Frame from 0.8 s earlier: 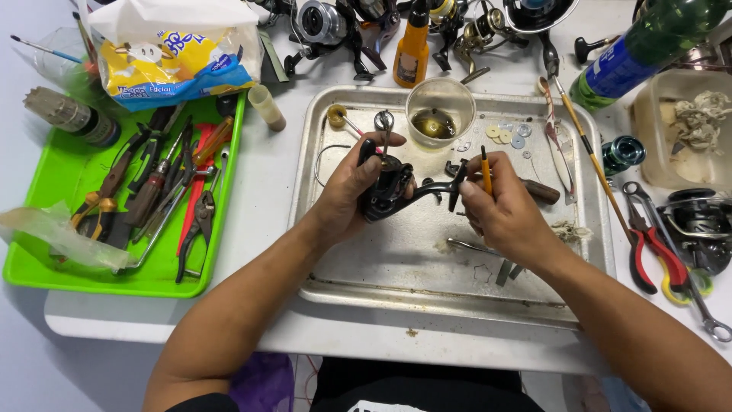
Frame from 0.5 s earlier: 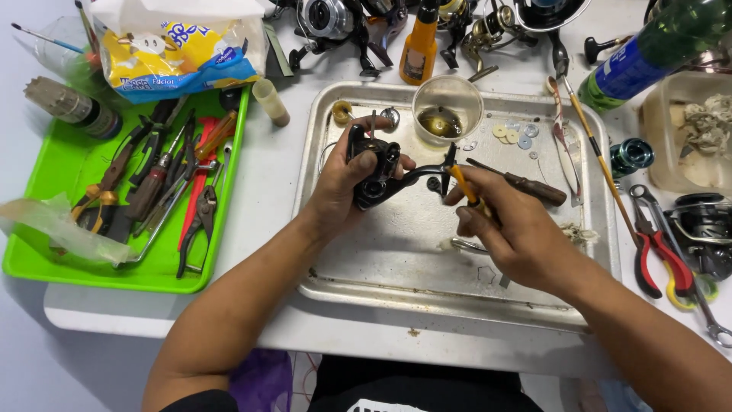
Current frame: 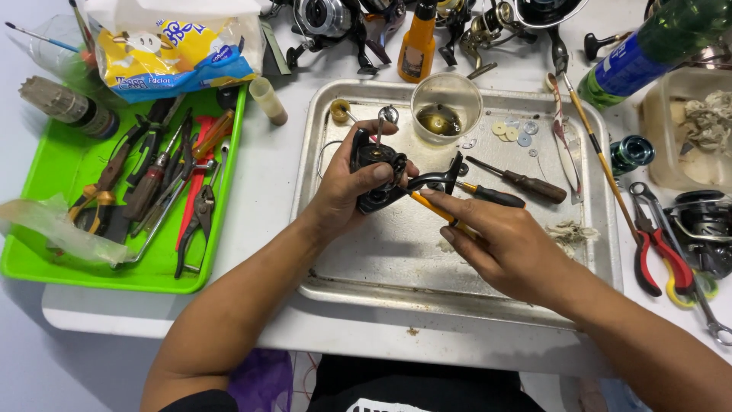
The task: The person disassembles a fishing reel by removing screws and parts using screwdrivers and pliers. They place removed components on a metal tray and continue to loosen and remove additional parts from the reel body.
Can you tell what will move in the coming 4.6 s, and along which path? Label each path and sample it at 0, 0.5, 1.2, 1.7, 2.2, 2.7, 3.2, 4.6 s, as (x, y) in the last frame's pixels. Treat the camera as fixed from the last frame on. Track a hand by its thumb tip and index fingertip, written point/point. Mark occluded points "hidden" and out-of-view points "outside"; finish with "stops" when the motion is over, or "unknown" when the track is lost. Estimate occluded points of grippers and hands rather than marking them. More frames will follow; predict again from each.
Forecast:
black fishing reel body: (383, 175) (366, 162) (368, 166) (398, 179) (416, 196) (435, 214) stops
yellow-handled screwdriver: (444, 214) (464, 202) (472, 214) (472, 214) (472, 214) (472, 214) (472, 214) hidden
black and orange screwdriver: (494, 196) (494, 196) (494, 197) (502, 192) (541, 171) (521, 182) (523, 197) (521, 202)
left hand: (388, 171)/(395, 127) (346, 123)/(358, 121) (331, 109)/(370, 129) (408, 193)/(390, 115) (426, 194)/(422, 132) (445, 221)/(464, 180) (448, 222)/(463, 176) (447, 229)/(462, 184)
right hand: (447, 231)/(424, 194) (473, 216)/(463, 202) (499, 189)/(507, 183) (491, 197)/(505, 188) (529, 188)/(520, 151) (500, 199)/(485, 175) (484, 212)/(485, 193) (483, 206)/(469, 203)

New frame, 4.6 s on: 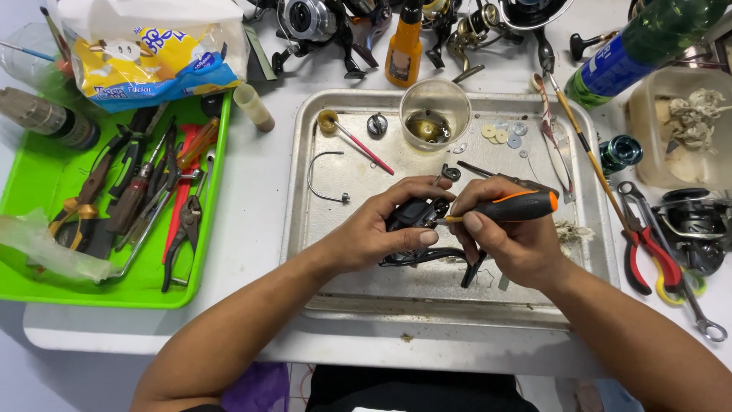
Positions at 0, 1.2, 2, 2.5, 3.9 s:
black and orange screwdriver: (506, 209) (504, 220) (493, 222) (504, 215) (497, 235)
left hand: (434, 237)/(448, 192) (433, 238)/(447, 195) (433, 232)/(443, 195) (434, 234)/(435, 195) (430, 230)/(432, 197)
right hand: (469, 214)/(454, 212) (466, 228)/(453, 225) (451, 224)/(445, 223) (462, 228)/(457, 208) (448, 230)/(446, 216)

